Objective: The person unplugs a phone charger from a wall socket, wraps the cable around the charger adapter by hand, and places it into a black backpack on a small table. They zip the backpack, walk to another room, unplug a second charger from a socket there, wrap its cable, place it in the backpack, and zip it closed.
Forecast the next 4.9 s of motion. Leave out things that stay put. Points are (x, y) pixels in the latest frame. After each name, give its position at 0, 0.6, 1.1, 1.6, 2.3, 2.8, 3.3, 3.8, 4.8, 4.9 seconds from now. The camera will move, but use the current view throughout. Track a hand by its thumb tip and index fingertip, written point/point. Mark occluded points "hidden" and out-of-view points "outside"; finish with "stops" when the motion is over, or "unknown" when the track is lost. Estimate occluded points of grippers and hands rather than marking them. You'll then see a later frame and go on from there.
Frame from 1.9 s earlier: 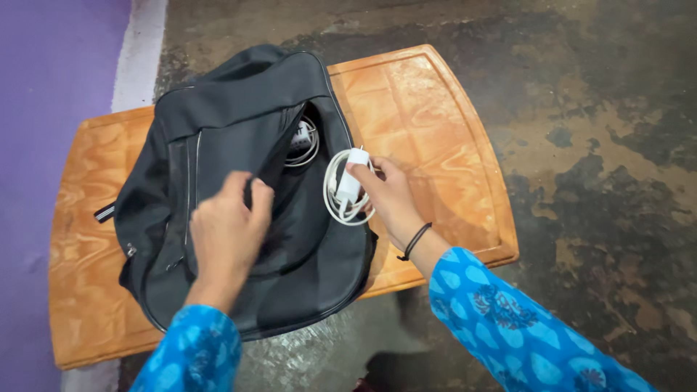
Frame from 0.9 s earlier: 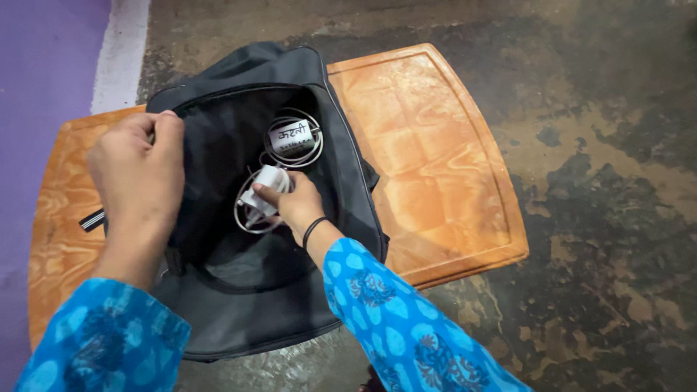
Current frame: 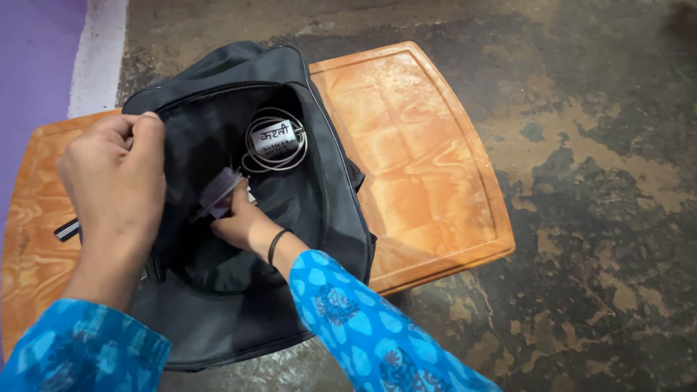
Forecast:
black backpack: (231, 207) (228, 207) (231, 207) (230, 199) (221, 173) (221, 173) (221, 173) (221, 173) hidden hidden
left hand: (147, 117)/(153, 140) (166, 127)/(169, 149) (208, 144)/(208, 158) (307, 229)/(287, 216) (268, 160)/(203, 68) outside unknown
right hand: (213, 223)/(248, 170) (227, 211)/(247, 195) (258, 187)/(262, 162) (325, 143)/(318, 129) (310, 83)/(307, 44) outside unknown

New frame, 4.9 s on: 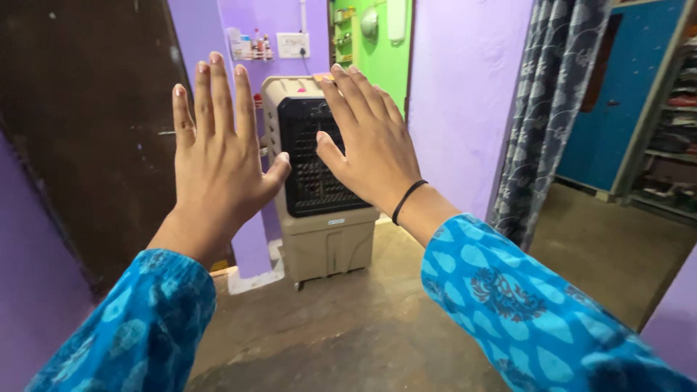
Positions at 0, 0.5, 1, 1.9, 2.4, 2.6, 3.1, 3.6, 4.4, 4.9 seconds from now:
left hand: (286, 157)/(236, 68) (387, 122)/(361, 46) (457, 93)/(444, 32) (599, 57)/(587, 10) (614, 59)/(605, 20) (619, 55)/(611, 18) (638, 59)/(631, 27) (658, 52)/(647, 25) (649, 52)/(641, 27) (636, 50)/(631, 27)
right hand: (322, 136)/(325, 78) (424, 99)/(435, 49) (500, 66)/(516, 22) (645, 44)/(667, 3) (654, 51)/(672, 17) (655, 50)/(671, 20) (673, 50)/(690, 24) (685, 44)/outside (671, 43)/(688, 24) (658, 44)/(672, 27)

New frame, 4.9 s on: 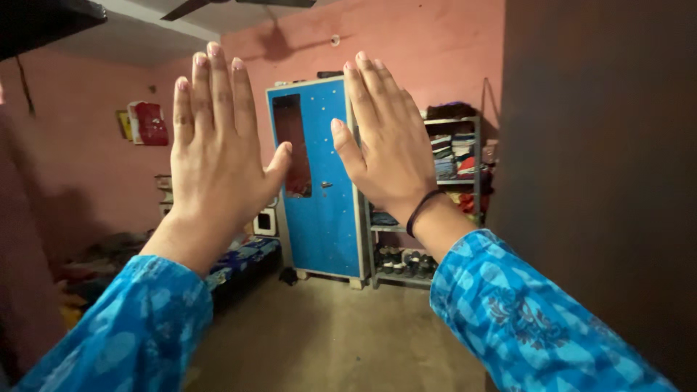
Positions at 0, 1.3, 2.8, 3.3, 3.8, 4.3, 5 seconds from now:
left hand: (288, 144)/(230, 61) (223, 141)/(194, 93) (101, 155)/(84, 108) (60, 164)/(45, 117) outside outside outside
right hand: (338, 124)/(354, 64) (244, 125)/(251, 95) (134, 135)/(138, 112) (102, 147)/(104, 122) (54, 158)/(52, 132) outside outside

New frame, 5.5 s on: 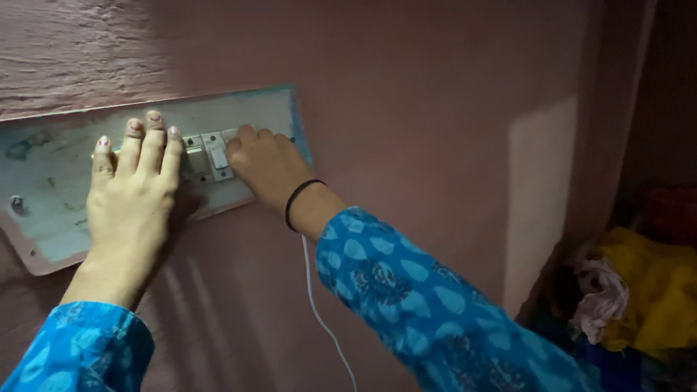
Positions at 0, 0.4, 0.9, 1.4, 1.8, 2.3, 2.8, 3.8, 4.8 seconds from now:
white two-pin charger with long cable: (248, 155) (259, 160) (262, 159) (238, 136) (162, 107) outside hidden hidden hidden
left hand: (164, 177)/(170, 129) (197, 202)/(174, 129) (205, 213)/(171, 131) (228, 219)/(180, 154) (242, 265)/(202, 183) (62, 286)/(126, 290) outside unknown
right hand: (251, 160)/(248, 154) (270, 163)/(258, 155) (267, 180)/(251, 137) (228, 156)/(227, 120) (135, 124)/(156, 86) outside unknown

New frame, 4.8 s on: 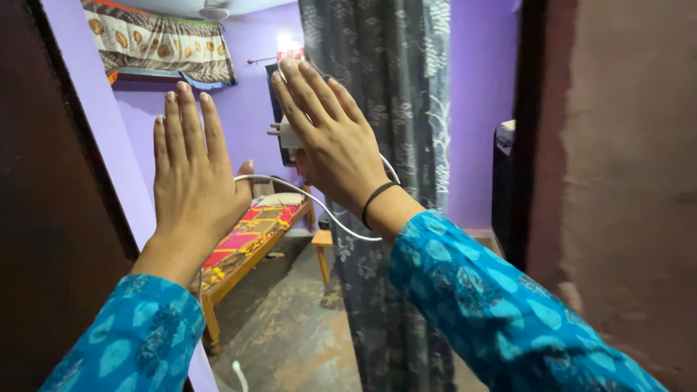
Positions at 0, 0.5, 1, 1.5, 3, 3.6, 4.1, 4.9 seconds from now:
white two-pin charger with long cable: (296, 133) (242, 132) (250, 137) (275, 126) (277, 126) (277, 122) (270, 125) (264, 126)
left hand: (254, 163)/(200, 95) (202, 163)/(158, 105) (222, 162)/(190, 116) (244, 152)/(219, 115) (258, 140)/(244, 117) (262, 136)/(251, 116) (257, 133)/(247, 116) (252, 134)/(244, 119)
right hand: (310, 147)/(279, 77) (251, 146)/(221, 90) (253, 144)/(234, 106) (276, 133)/(267, 102) (276, 131)/(273, 112) (276, 126)/(275, 110) (269, 129)/(267, 114) (263, 128)/(262, 117)

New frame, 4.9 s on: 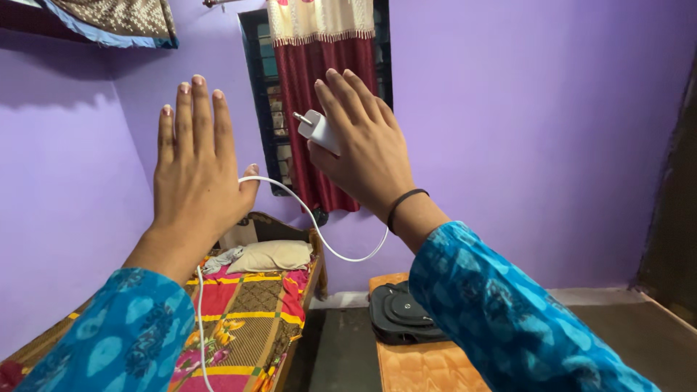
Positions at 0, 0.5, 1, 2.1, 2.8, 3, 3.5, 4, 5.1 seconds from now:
white two-pin charger with long cable: (320, 131) (313, 111) (308, 117) (307, 119) (332, 108) (340, 110) (365, 112) (393, 115) (398, 103)
left hand: (254, 168)/(213, 92) (261, 136)/(232, 79) (272, 135)/(249, 91) (284, 135)/(269, 103) (313, 122)/(301, 95) (323, 124)/(313, 98) (347, 127)/(348, 121) (373, 151)/(375, 153) (385, 141)/(385, 146)
right hand: (315, 145)/(321, 82) (307, 122)/(314, 79) (300, 124)/(311, 98) (300, 123)/(309, 105) (325, 111)/(336, 98) (331, 112)/(342, 99) (352, 114)/(362, 104) (372, 114)/(385, 114) (396, 108)/(406, 96)

